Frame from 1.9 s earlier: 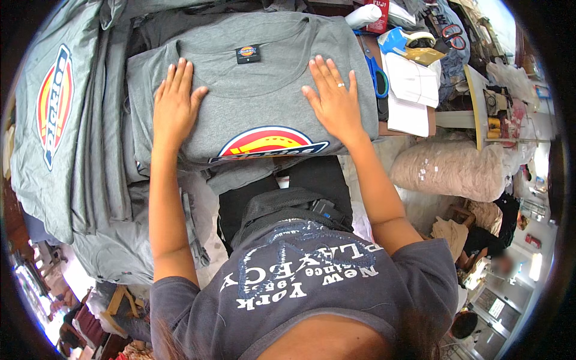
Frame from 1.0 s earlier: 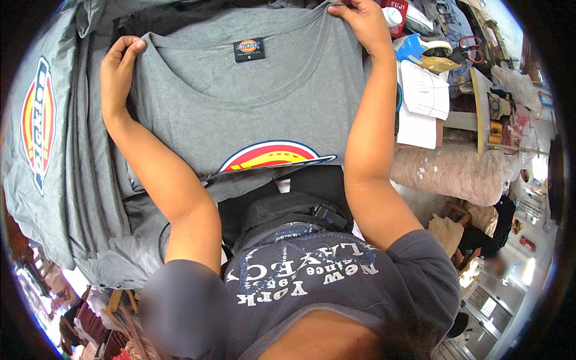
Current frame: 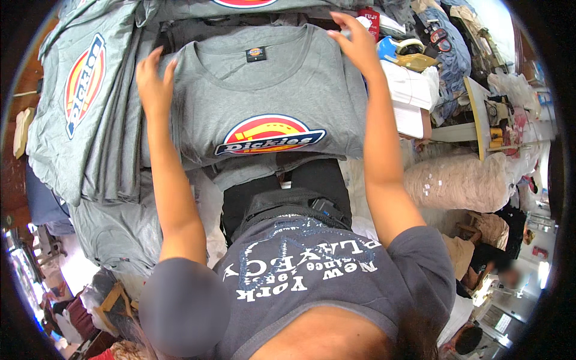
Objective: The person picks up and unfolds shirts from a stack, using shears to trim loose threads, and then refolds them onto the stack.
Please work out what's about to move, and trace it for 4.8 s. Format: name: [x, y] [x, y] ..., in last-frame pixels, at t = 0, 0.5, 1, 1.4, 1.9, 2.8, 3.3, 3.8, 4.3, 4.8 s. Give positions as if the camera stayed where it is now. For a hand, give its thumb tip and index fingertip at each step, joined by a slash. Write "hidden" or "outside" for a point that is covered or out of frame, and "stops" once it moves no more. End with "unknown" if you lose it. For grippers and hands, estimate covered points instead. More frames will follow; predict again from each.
grey Dickies T-shirt: [263, 101] [261, 96] [262, 105] [263, 109] [264, 114] [263, 111] [263, 111] [264, 112] [257, 110] [257, 94]
left hand: [176, 59]/[161, 48] [192, 161]/[180, 154] [176, 181]/[172, 174] [173, 190]/[174, 194] [177, 193]/[170, 197] [220, 118]/[210, 97] [201, 66]/[191, 56] [202, 65]/[179, 70] [172, 57]/[162, 62] [193, 56]/[179, 58]
right hand: [331, 30]/[336, 17] [360, 160]/[357, 152] [369, 153]/[361, 154] [373, 160]/[366, 163] [373, 157]/[368, 162] [301, 119]/[306, 95] [316, 77]/[320, 58] [322, 72]/[322, 57] [315, 45]/[322, 39] [251, 141]/[247, 107]

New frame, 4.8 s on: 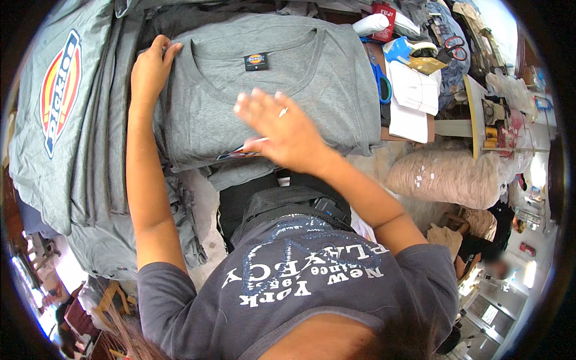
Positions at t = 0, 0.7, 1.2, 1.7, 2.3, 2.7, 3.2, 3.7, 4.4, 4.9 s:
grey Dickies T-shirt: [256, 90] [265, 99] [265, 99] [265, 95] [259, 90] [272, 111] [352, 73] hidden hidden hidden
left hand: [182, 46]/[166, 49] [177, 59]/[170, 56] [201, 55]/[185, 44] [157, 157]/[135, 163] [186, 155]/[170, 150] [141, 188]/[133, 179] unknown
right hand: [252, 146]/[247, 109] [314, 99]/[319, 73] [304, 39]/[322, 20] [360, 138]/[373, 130] [349, 152]/[343, 137] [407, 123]/[382, 102] [533, 117]/[506, 66] unknown

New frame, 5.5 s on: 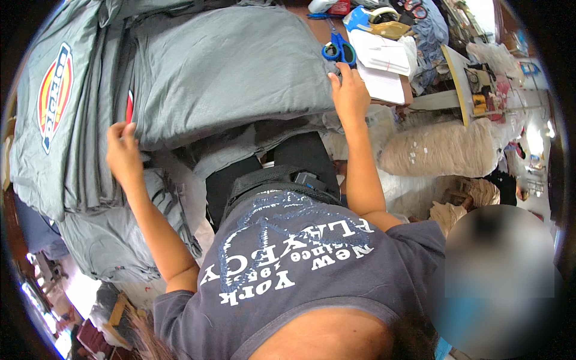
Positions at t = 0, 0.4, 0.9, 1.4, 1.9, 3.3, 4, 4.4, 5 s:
grey Dickies T-shirt: [236, 76] [226, 77] [236, 91] [219, 73] [225, 81] [213, 84] [205, 52] [193, 58] [193, 58]
left hand: [132, 127]/[126, 127] [145, 136]/[136, 135] [42, 120]/[46, 119] unknown
right hand: [332, 77]/[341, 70] [332, 73]/[339, 70] [427, 41]/[417, 37] outside [299, 64]/[297, 45] [354, 109]/[342, 96] [341, 39]/[347, 29] [267, 76]/[266, 56] [257, 83]/[257, 61]

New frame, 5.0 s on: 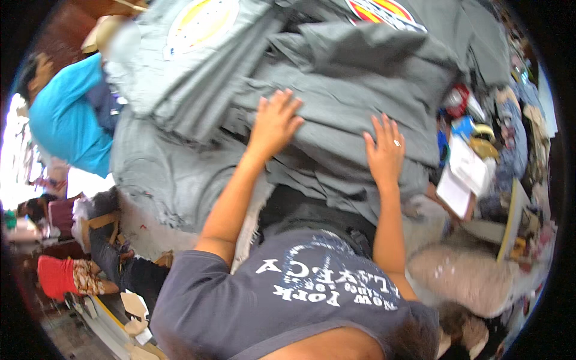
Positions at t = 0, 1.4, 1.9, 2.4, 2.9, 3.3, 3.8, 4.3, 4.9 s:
left hand: [302, 120]/[302, 101] [313, 112]/[313, 90] stops

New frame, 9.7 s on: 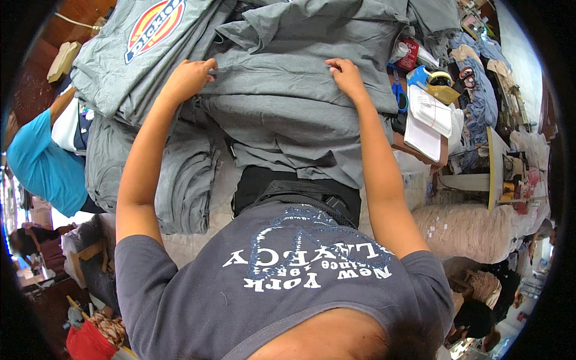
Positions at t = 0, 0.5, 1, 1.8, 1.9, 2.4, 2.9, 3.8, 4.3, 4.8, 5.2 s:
grey Dickies T-shirt: [292, 56] [290, 61] [299, 91] [278, 106] stops
left hand: [212, 78]/[210, 71] [250, 127]/[239, 119] [326, 123]/[326, 126] [287, 203]/[291, 186] [289, 206]/[292, 188] [292, 199]/[293, 185] [298, 135]/[298, 126] [323, 212]/[331, 192] [312, 209]/[329, 192] [310, 204]/[313, 189] [309, 198]/[313, 188]
right hand: [328, 71]/[326, 63] [371, 39]/[372, 40] [295, 43]/[288, 32] [332, 213]/[326, 194] [333, 214]/[327, 194] [339, 208]/[332, 192] [335, 114]/[335, 97] [334, 115]/[334, 98] [335, 117]/[334, 101] [323, 196]/[319, 189] [321, 208]/[316, 186]

